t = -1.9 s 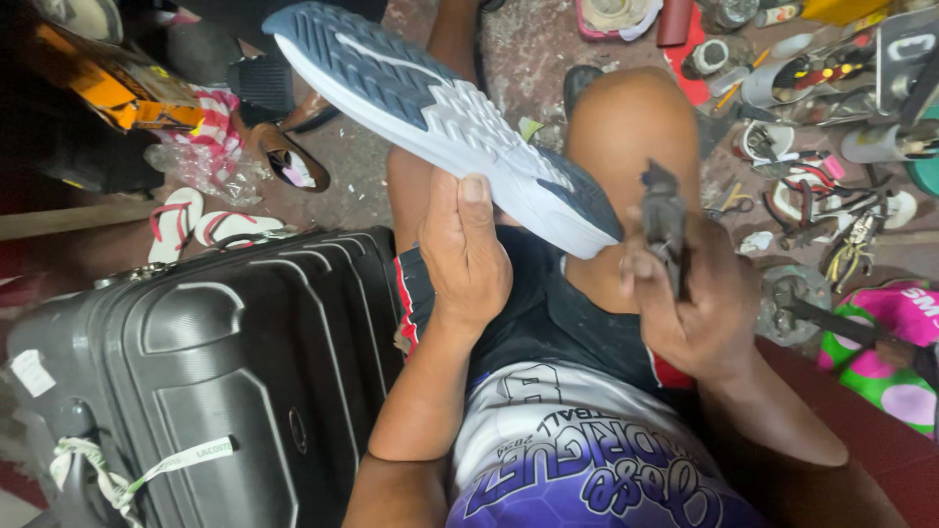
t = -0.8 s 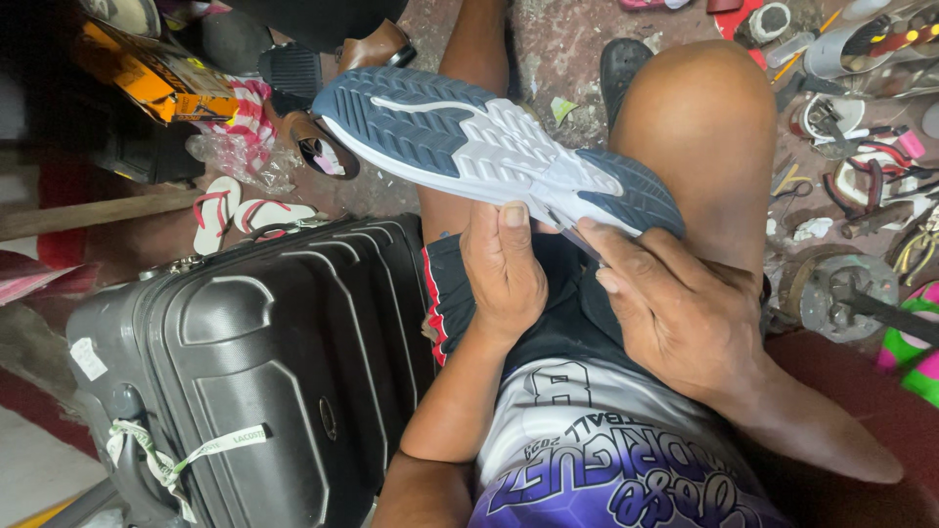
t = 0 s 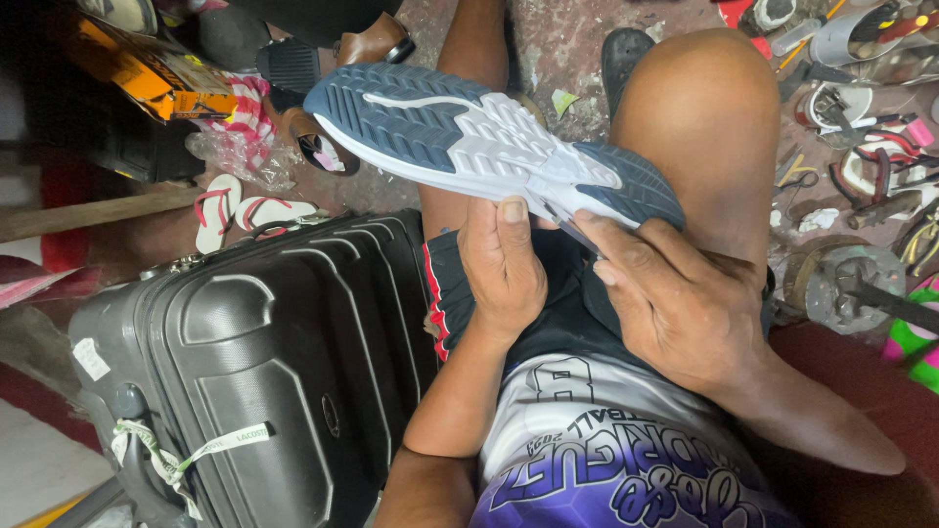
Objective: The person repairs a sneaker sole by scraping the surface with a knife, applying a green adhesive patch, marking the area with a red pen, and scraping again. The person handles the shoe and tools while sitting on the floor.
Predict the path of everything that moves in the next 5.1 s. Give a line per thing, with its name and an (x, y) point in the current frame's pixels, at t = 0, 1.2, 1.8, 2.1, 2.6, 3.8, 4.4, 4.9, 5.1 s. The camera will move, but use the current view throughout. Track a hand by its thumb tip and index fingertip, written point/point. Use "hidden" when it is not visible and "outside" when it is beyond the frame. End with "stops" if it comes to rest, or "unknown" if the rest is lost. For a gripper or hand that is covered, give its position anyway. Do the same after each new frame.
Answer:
blue and white sneaker sole: (489, 147) (500, 141) (505, 135) (496, 133) (496, 133) (512, 132) stops
metal utility knife: (581, 236) (626, 227) (633, 226) (635, 231) (617, 226) (642, 228) (651, 237) stops
left hand: (510, 199)/(532, 181) (546, 199)/(554, 172) (548, 187)/(556, 160) (540, 192)/(549, 161) (539, 190)/(550, 163) (563, 192)/(567, 164) (567, 194)/(573, 169) (576, 193)/(586, 165) (577, 195)/(584, 166)
right hand: (603, 272)/(585, 216) (666, 278)/(649, 210) (660, 277)/(647, 207) (669, 271)/(654, 209) (654, 263)/(634, 205) (696, 282)/(659, 196) (695, 288)/(665, 205) (709, 296)/(670, 209) (714, 301)/(675, 212)

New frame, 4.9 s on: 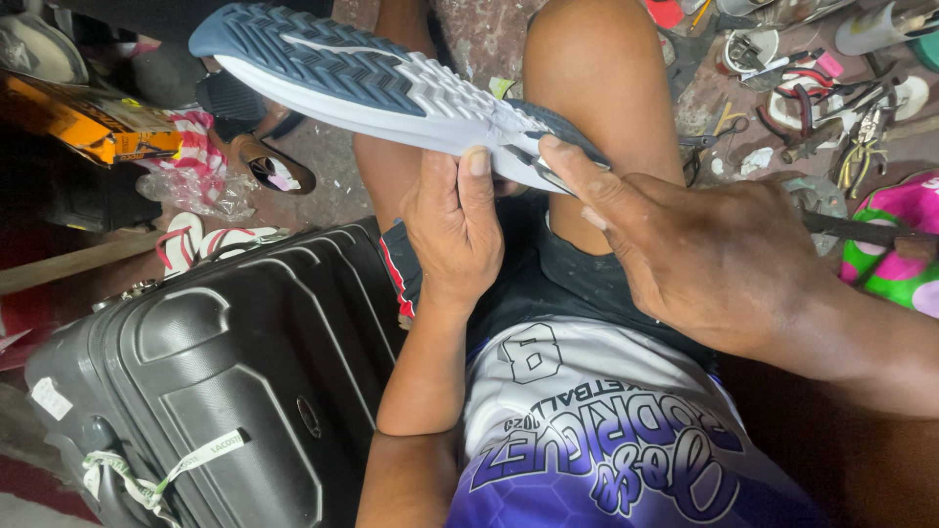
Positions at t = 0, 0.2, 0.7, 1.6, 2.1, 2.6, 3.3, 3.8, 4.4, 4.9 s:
blue and white sneaker sole: (403, 95) (400, 97) (395, 92) (395, 81) (395, 84) (401, 82) (401, 77) (392, 107) stops
metal utility knife: (552, 175) (553, 178) (556, 176) (545, 166) (544, 167) (558, 172) (576, 178) (620, 224) (617, 216) (616, 217)
left hand: (473, 148)/(481, 121) (474, 150)/(480, 123) (466, 146)/(478, 129) (457, 142)/(468, 107) (460, 142)/(473, 117) (470, 136)/(481, 119) (475, 136)/(486, 126) (488, 161)/(485, 145) (489, 167)/(487, 152) (484, 165)/(482, 153)
right hand: (622, 230)/(563, 148) (626, 233)/(565, 150) (629, 234)/(556, 153) (620, 236)/(548, 147) (619, 247)/(547, 152) (621, 261)/(562, 157) (646, 266)/(581, 167) (649, 272)/(563, 209) (677, 258)/(577, 216) (656, 266)/(573, 214)

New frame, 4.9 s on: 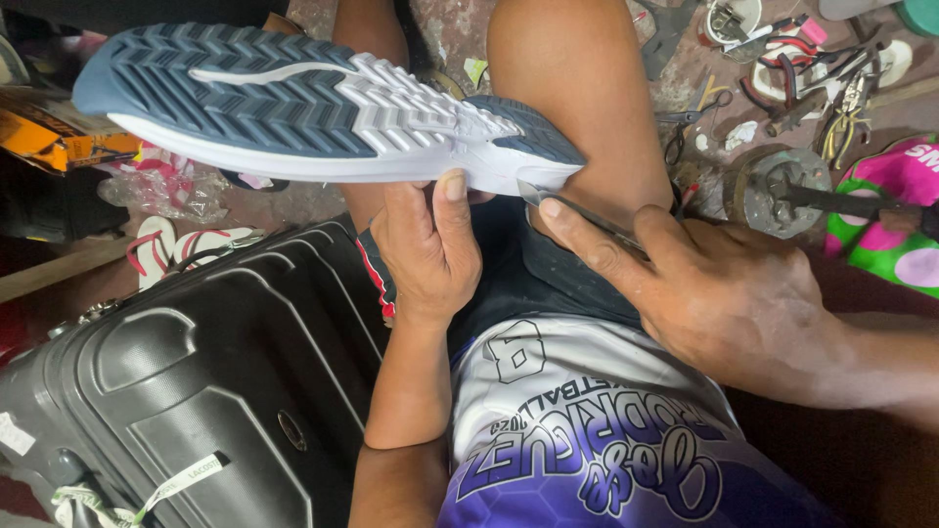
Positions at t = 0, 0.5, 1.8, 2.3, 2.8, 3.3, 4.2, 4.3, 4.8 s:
blue and white sneaker sole: (342, 117) (340, 117) (341, 119) (336, 103) (336, 102) (341, 107) (385, 191) (389, 193) (403, 207)
metal utility knife: (594, 221) (581, 223) (568, 112) (516, 103) (521, 94) (585, 98) (578, 116) (580, 107) (527, 118)
left hand: (452, 172)/(450, 157) (438, 169)/(440, 148) (442, 176)/(446, 159) (450, 169)/(448, 147) (456, 164)/(457, 143) (467, 168)/(457, 158) (485, 196)/(488, 164) (504, 220)/(498, 190) (452, 241)/(384, 165)
right hand: (638, 270)/(548, 222) (631, 274)/(562, 218) (546, 189)/(556, 132) (506, 161)/(509, 127) (517, 153)/(513, 118) (547, 162)/(554, 112) (526, 172)/(561, 103) (525, 168)/(557, 98) (494, 183)/(504, 103)

